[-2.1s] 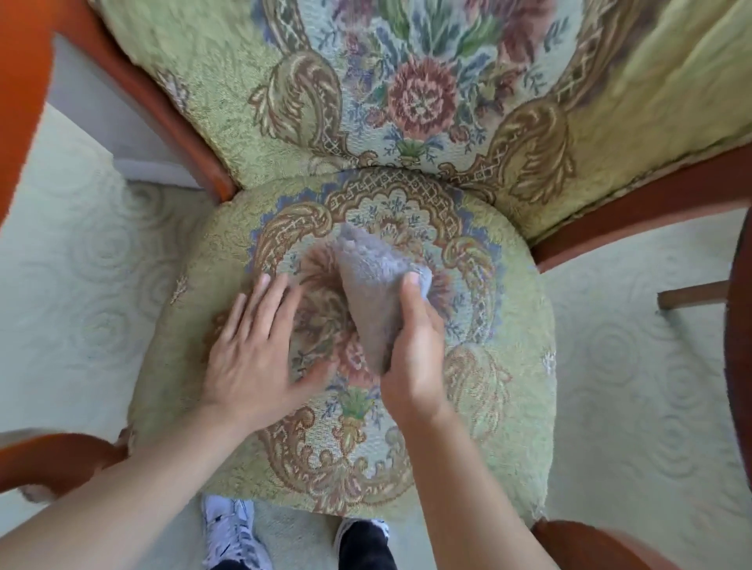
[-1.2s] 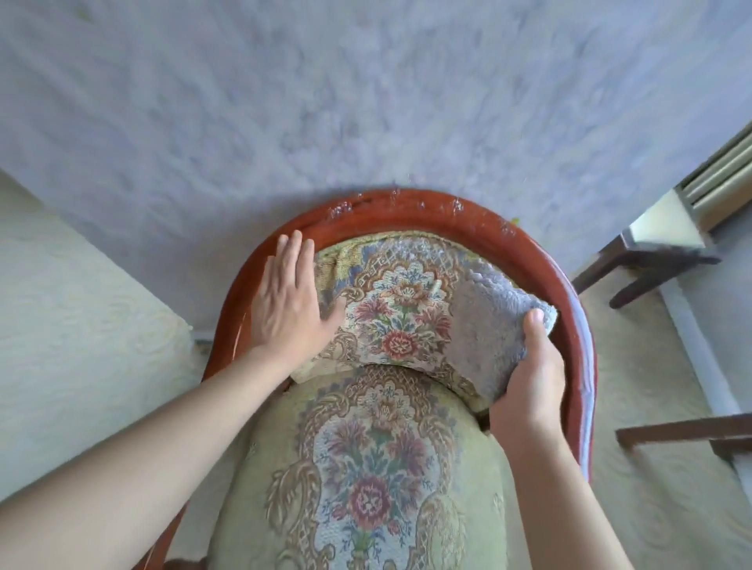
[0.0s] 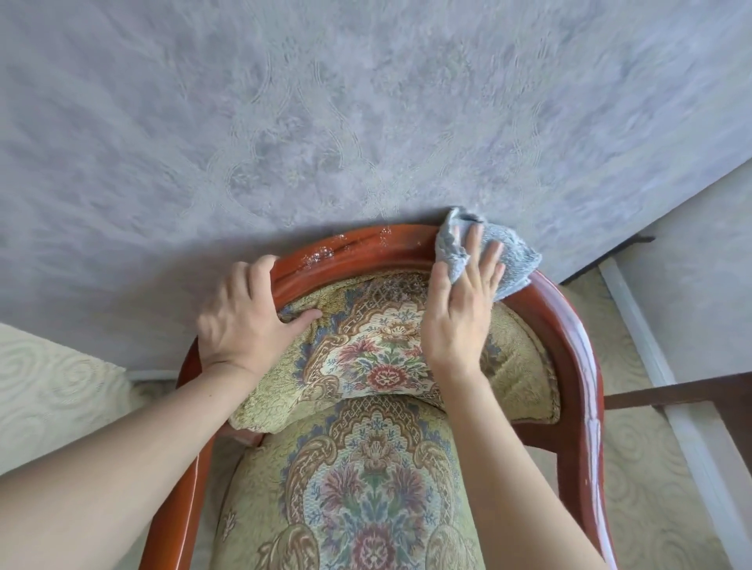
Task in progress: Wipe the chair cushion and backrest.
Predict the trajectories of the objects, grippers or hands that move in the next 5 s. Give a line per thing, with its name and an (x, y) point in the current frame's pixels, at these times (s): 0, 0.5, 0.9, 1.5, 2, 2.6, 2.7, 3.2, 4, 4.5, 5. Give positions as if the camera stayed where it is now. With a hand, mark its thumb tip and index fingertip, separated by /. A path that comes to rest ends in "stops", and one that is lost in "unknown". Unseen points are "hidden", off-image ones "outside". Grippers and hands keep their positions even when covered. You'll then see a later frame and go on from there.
gray cleaning cloth: (484, 254) (337, 248) (438, 243) (326, 253) (497, 254) (349, 250) (393, 247) (479, 255) (420, 241) (563, 290) (421, 246)
left hand: (319, 314)/(263, 265) (303, 296)/(262, 264) (319, 312)/(263, 265) (293, 289)/(259, 276) (320, 311)/(264, 265) (314, 303)/(259, 264) (318, 310)/(259, 264) (318, 311)/(259, 264) (318, 312)/(261, 260) (319, 306)/(261, 260) (364, 303)/(314, 239)
right hand: (446, 261)/(460, 228) (298, 294)/(300, 241) (408, 285)/(411, 235) (290, 292)/(290, 242) (470, 276)/(483, 235) (323, 297)/(312, 246) (376, 295)/(367, 240) (435, 259)/(460, 232) (375, 264)/(401, 232) (536, 301)/(561, 278) (398, 292)/(403, 245)

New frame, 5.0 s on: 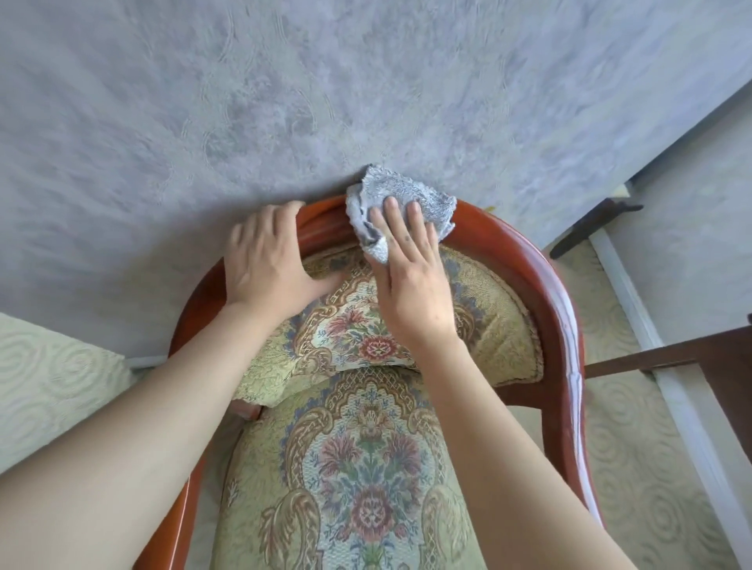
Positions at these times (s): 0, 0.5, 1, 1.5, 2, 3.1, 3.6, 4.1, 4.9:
gray cleaning cloth: (399, 209) (472, 279) (389, 264) (474, 304) (369, 271) (377, 271) (487, 296) (363, 299) (364, 325)
left hand: (347, 270)/(295, 208) (348, 264)/(291, 208) (343, 283)/(294, 198) (325, 307)/(291, 194) (317, 291)/(287, 194) stops
right hand: (379, 256)/(382, 209) (439, 275)/(457, 255) (356, 281)/(364, 259) (494, 304)/(472, 291) (333, 281)/(344, 256) (349, 281)/(351, 268) (477, 292)/(487, 284) (373, 300)/(347, 298) (379, 317)/(352, 312)

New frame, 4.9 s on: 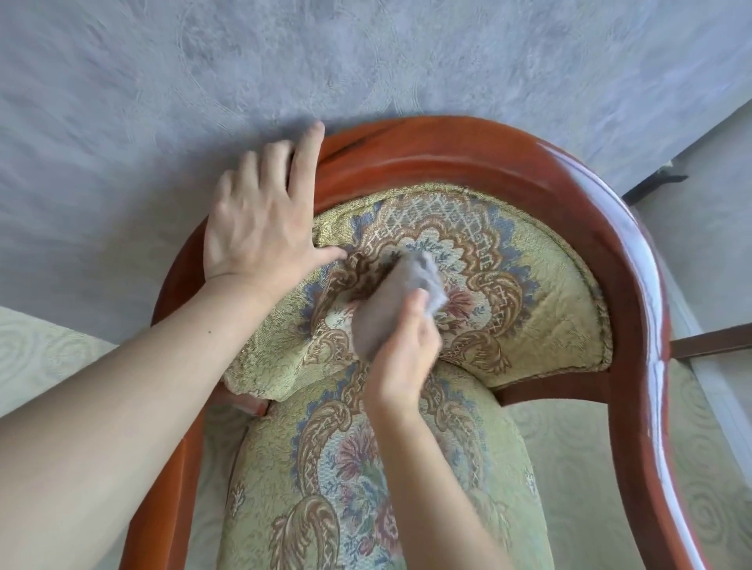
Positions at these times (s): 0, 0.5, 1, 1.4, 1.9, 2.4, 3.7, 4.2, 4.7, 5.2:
gray cleaning cloth: (397, 300) (406, 233) (561, 259) (428, 244) (516, 140) (472, 222) (536, 156) (446, 143) (557, 155) (389, 200)
left hand: (337, 261)/(294, 127) (335, 253)/(294, 123) (340, 262)/(293, 125) (336, 260)/(292, 128) (339, 257)/(294, 129) (337, 261)/(296, 135) (335, 258)/(298, 133) (336, 258)/(296, 133) (340, 259)/(298, 132) (304, 229)/(307, 138)
right hand: (416, 289)/(381, 283) (359, 246)/(381, 218) (549, 249)/(539, 247) (469, 224)/(423, 230) (457, 150)/(480, 118) (441, 255)/(451, 226) (518, 173)/(548, 140) (429, 171)/(448, 126) (521, 171)/(563, 143) (424, 156)/(378, 191)

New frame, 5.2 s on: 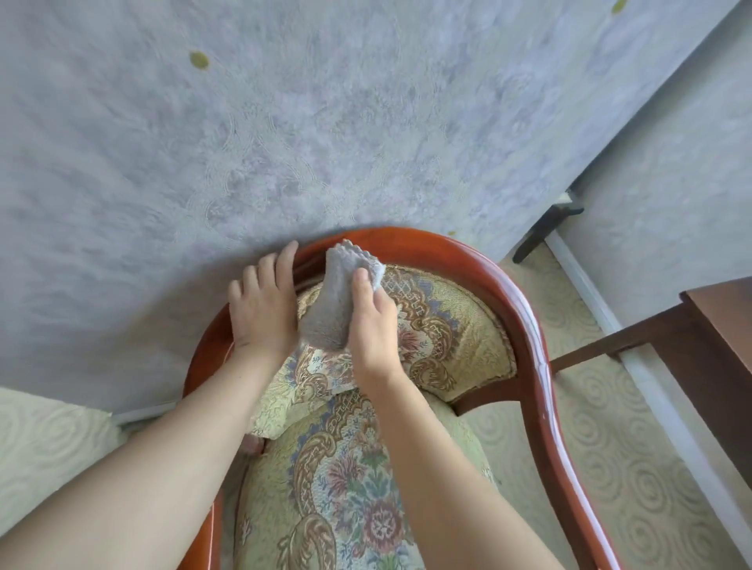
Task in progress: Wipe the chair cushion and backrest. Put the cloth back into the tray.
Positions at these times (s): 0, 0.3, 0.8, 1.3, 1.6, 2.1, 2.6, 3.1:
gray cleaning cloth: (341, 294) (437, 377) outside hidden hidden outside outside outside
left hand: (287, 305)/(284, 247) (382, 320)/(369, 289) outside unknown
right hand: (358, 268)/(334, 289) (456, 339)/(423, 347) outside unknown

